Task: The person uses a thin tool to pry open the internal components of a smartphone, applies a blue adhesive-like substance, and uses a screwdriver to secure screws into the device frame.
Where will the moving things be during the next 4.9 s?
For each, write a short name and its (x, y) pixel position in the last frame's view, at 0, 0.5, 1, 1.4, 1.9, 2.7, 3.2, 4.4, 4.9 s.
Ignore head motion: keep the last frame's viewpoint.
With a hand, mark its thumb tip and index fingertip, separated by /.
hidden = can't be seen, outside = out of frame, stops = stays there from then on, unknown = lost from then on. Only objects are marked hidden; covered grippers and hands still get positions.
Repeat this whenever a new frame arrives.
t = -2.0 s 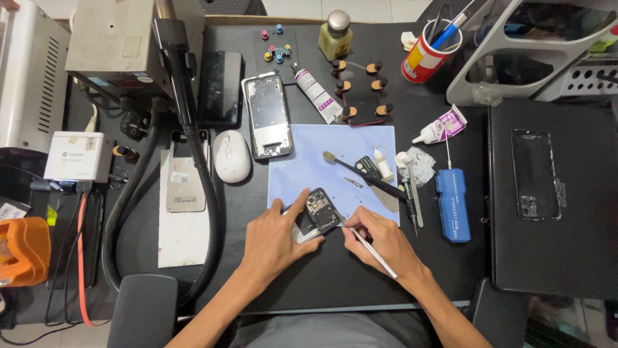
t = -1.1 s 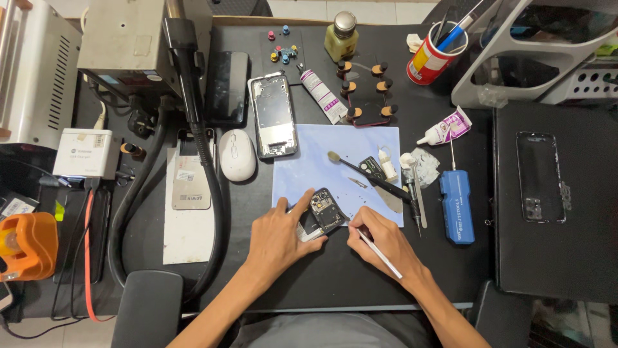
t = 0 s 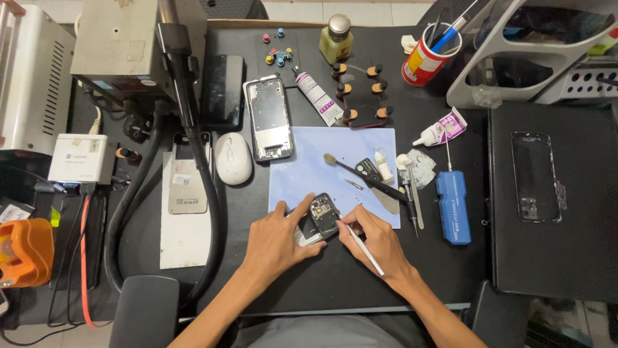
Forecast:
opened smartphone with exposed battery and circuit board: (312, 224) (310, 225) (311, 225) (311, 224) (312, 225) (313, 223) (319, 227) (300, 220) (294, 218)
thin silver precision knife: (360, 246) (356, 241) (357, 239) (360, 247) (359, 242) (371, 231) (355, 218) (345, 208) (345, 208)
blue electric rotary tool with metal shaft: (453, 206) (453, 206) (453, 206) (453, 206) (453, 206) (453, 206) (453, 206) (452, 195) (425, 203)
left hand: (320, 250)/(311, 193) (317, 249)/(310, 193) (318, 251)/(310, 195) (319, 250)/(311, 194) (320, 250)/(311, 195) (324, 247)/(311, 190) (333, 255)/(307, 189) (297, 206)/(297, 183) (250, 182)/(306, 181)
right hand: (339, 227)/(348, 223) (334, 220)/(344, 219) (335, 220)/(343, 218) (338, 225)/(349, 225) (336, 220)/(346, 219) (351, 214)/(359, 209) (353, 230)/(346, 205) (434, 189)/(468, 169) (415, 200)/(436, 175)

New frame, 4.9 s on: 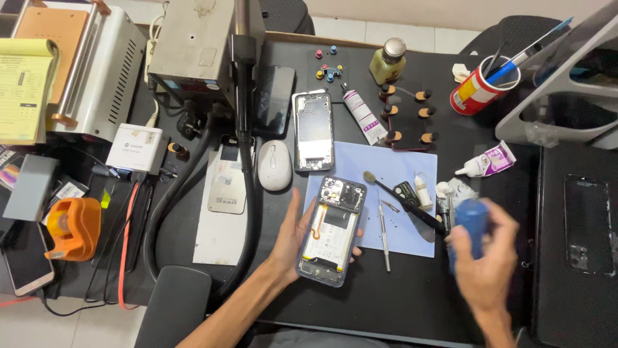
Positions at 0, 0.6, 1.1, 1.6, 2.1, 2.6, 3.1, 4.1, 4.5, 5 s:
opened smartphone with exposed battery and circuit board: (332, 231) (339, 238) (341, 246) (343, 248) (340, 246) (342, 244) (340, 242) (340, 243) (340, 243) (345, 247)
blue electric rotary tool with metal shaft: (468, 232) (386, 282) (383, 296) (381, 296) (380, 299) (380, 296) (378, 298) (377, 297) (378, 296) (369, 302)
left hand: (293, 191)/(347, 195) (353, 239)/(350, 204) (357, 244)/(350, 209) (359, 244)/(354, 212) (356, 243)/(353, 216) (359, 239)/(355, 208) (358, 239)/(355, 209) (357, 240)/(355, 210) (357, 239)/(356, 210) (364, 247)/(363, 217)
right hand: (458, 228)/(482, 205) (373, 279)/(373, 261) (367, 278)/(367, 270) (364, 278)/(367, 264) (362, 283)/(364, 262) (365, 279)/(368, 270) (360, 282)/(365, 275) (358, 282)/(364, 271) (359, 282)/(366, 274) (348, 292)/(357, 279)

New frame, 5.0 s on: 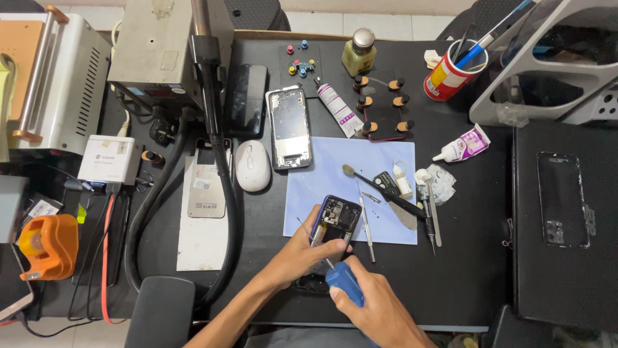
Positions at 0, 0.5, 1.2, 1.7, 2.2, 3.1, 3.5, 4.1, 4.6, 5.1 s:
blue electric rotary tool with metal shaft: (355, 298) (361, 292) (360, 295) (358, 294) (352, 300) (357, 296) (379, 280) (367, 296) (363, 297) (358, 299)
left hand: (346, 243)/(344, 214) (341, 240)/(336, 207) (341, 239)/(336, 207) (337, 235)/(332, 207) (342, 242)/(337, 211) (336, 234)/(331, 211) (334, 241)/(333, 206) (344, 244)/(340, 206) (345, 240)/(341, 211) (349, 244)/(345, 214)
right hand: (333, 290)/(342, 276) (341, 282)/(349, 269) (340, 286)/(349, 275) (338, 288)/(349, 276) (333, 295)/(340, 276) (338, 286)/(346, 277) (363, 266)/(364, 256) (350, 280)/(346, 263) (346, 280)/(346, 272) (340, 283)/(341, 278)

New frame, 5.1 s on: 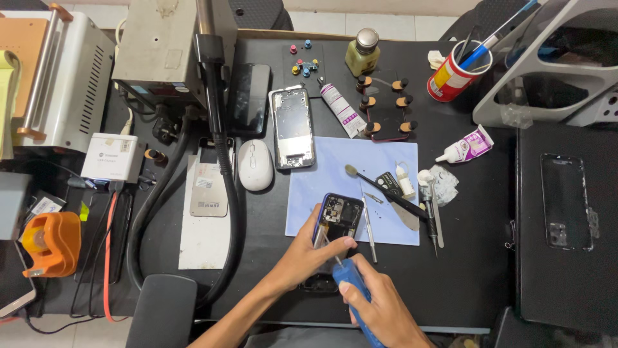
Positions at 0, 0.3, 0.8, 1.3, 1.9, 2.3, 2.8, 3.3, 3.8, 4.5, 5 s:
opened smartphone with exposed battery and circuit board: (331, 243) (326, 236) (324, 235) (328, 239) (326, 237) (329, 247) (352, 268) (381, 289) (402, 276) (405, 282) (403, 286)
blue electric rotary tool with metal shaft: (358, 298) (358, 297) (357, 298) (360, 296) (367, 296) (372, 280) (384, 281) (407, 292) (427, 283) (429, 284) (427, 290)
left hand: (350, 242)/(346, 213) (344, 231)/(337, 208) (341, 230)/(335, 209) (346, 237)/(340, 204) (325, 216)/(334, 201) (313, 204)/(343, 221) (321, 220)/(325, 205) (331, 246)/(326, 245) (341, 257)/(332, 255) (340, 277)/(329, 274) (332, 284)/(325, 280)
right hand: (341, 282)/(342, 277) (342, 281)/(341, 273) (341, 284)/(341, 273) (346, 283)/(344, 265) (355, 279)/(344, 271) (369, 270)/(354, 246) (378, 259)/(353, 256) (388, 286)/(372, 276) (406, 290)/(396, 273) (415, 294)/(398, 275) (414, 301)/(398, 284)

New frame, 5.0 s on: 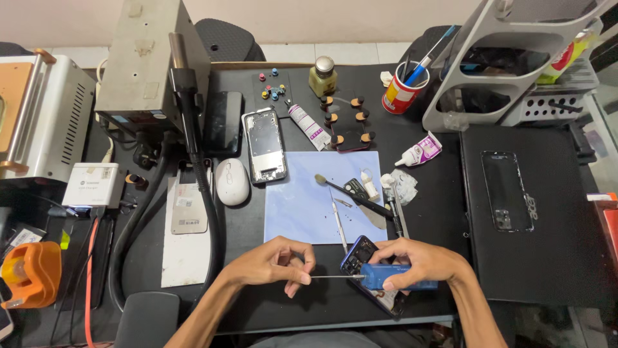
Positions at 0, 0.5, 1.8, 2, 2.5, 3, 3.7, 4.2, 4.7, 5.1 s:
opened smartphone with exposed battery and circuit board: (376, 276) (385, 261) (386, 277) (386, 277) (393, 277) (396, 263) (314, 293) (298, 258) (297, 240) (301, 244)
blue electric rotary tool with metal shaft: (397, 277) (408, 265) (406, 277) (406, 279) (417, 276) (421, 271) (338, 300) (337, 298) (375, 252) (363, 269)
left hand: (308, 280)/(302, 277) (313, 249)/(317, 233) (321, 277)/(312, 277) (319, 279)/(311, 281) (294, 281)/(286, 282) (316, 223)/(319, 225) (329, 247)/(360, 271) (293, 219)/(328, 242) (275, 197)/(324, 209) (277, 199)/(329, 214)
right hand: (385, 289)/(371, 276) (392, 268)/(382, 261) (393, 289)/(377, 274) (395, 290)/(381, 279) (407, 285)/(391, 271) (417, 278)/(397, 267) (344, 330)/(330, 300) (350, 319)/(326, 292) (365, 245)/(358, 229) (348, 261)/(352, 247)

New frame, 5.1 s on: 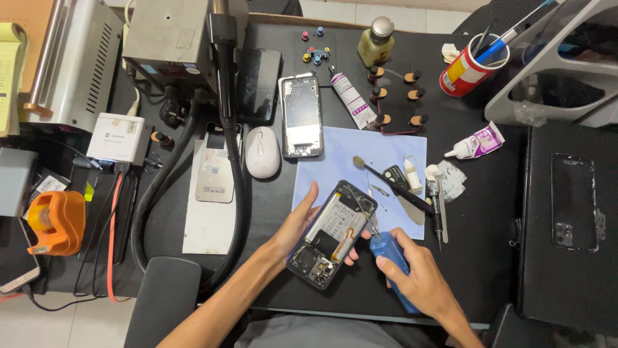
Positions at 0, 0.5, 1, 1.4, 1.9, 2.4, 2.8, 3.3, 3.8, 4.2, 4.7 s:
blue electric rotary tool with metal shaft: (394, 270) (394, 273) (393, 276) (390, 285) (394, 282) (388, 288) (386, 290) (387, 290) (385, 296) (382, 298) (386, 295)
left hand: (312, 183)/(366, 206) (324, 192)/(364, 211) (332, 196)/(367, 222) (332, 196)/(366, 220) (334, 197)/(365, 222) (333, 198)/(368, 217) stops
right hand: (380, 259)/(383, 243) (376, 258)/(381, 244) (373, 263)/(379, 248) (369, 269)/(377, 259) (372, 265)/(382, 254) (367, 271)/(379, 269) (364, 275)/(378, 273) (364, 273)/(377, 272) (360, 282)/(374, 276) (355, 283)/(373, 274) (361, 280)/(375, 276)

